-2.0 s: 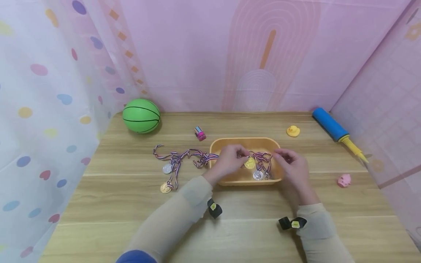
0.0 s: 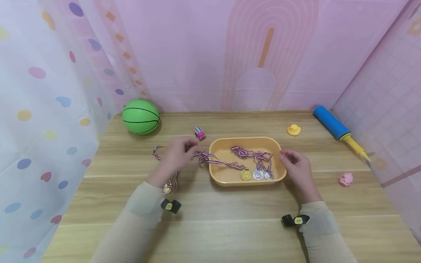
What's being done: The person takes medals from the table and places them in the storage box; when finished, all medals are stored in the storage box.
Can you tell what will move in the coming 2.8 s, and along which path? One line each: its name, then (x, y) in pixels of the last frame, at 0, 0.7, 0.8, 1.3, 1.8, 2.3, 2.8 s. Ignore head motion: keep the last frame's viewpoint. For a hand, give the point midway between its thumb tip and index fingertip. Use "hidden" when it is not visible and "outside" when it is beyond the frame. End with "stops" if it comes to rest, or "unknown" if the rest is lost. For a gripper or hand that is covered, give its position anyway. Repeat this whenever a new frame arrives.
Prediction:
silver medal with striped ribbon: hidden hidden hidden hidden (140, 129) (146, 111) (151, 106)
left hand: (190, 147) (160, 165) (160, 166) (156, 166) (135, 132) (142, 111) (149, 103)

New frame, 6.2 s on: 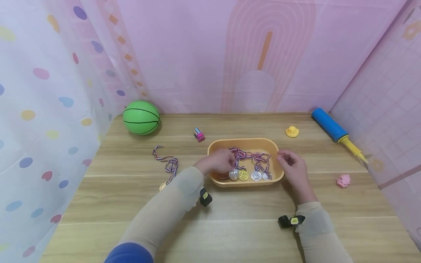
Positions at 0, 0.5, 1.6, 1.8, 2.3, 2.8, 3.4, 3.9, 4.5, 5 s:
left hand: (222, 169) (221, 170) (215, 162) (196, 157) (155, 173) (159, 185) (162, 184) (164, 185) (163, 186) (163, 189)

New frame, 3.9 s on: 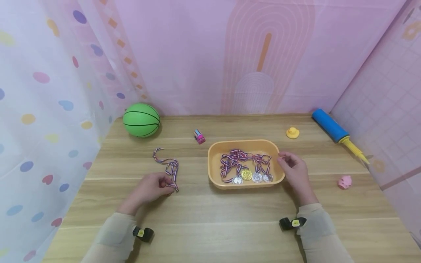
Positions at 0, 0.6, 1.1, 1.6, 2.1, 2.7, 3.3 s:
bronze medal with striped ribbon: (168, 191) (169, 194) (168, 191) (171, 191) (180, 173) (195, 148) (218, 118)
left hand: (164, 187) (164, 189) (164, 192) (165, 183) (174, 164) (187, 138) (209, 109)

